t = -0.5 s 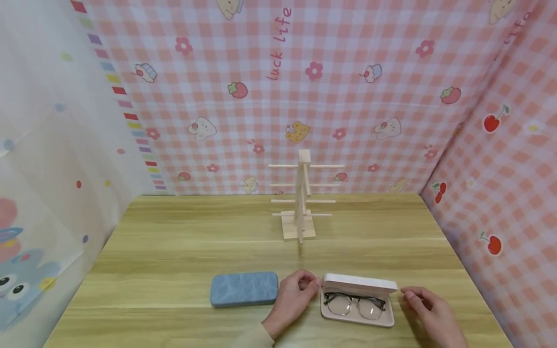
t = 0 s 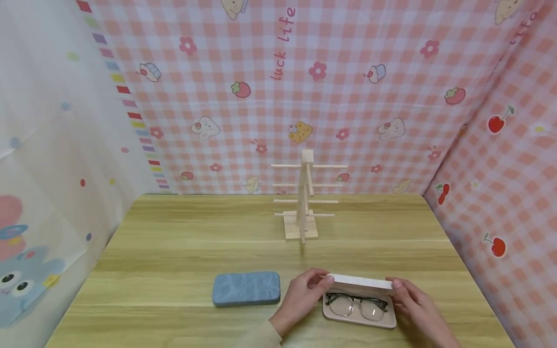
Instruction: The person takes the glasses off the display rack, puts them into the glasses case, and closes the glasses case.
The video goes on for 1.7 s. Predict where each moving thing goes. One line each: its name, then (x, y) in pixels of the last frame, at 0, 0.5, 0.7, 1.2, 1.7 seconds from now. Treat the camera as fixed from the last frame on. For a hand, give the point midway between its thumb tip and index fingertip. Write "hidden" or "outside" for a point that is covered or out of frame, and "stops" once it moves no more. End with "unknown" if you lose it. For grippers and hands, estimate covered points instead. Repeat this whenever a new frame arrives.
left hand: (328, 271) (330, 274) (330, 277) (330, 286) (330, 293)
right hand: (384, 275) (379, 278) (379, 281) (379, 290) (377, 295)

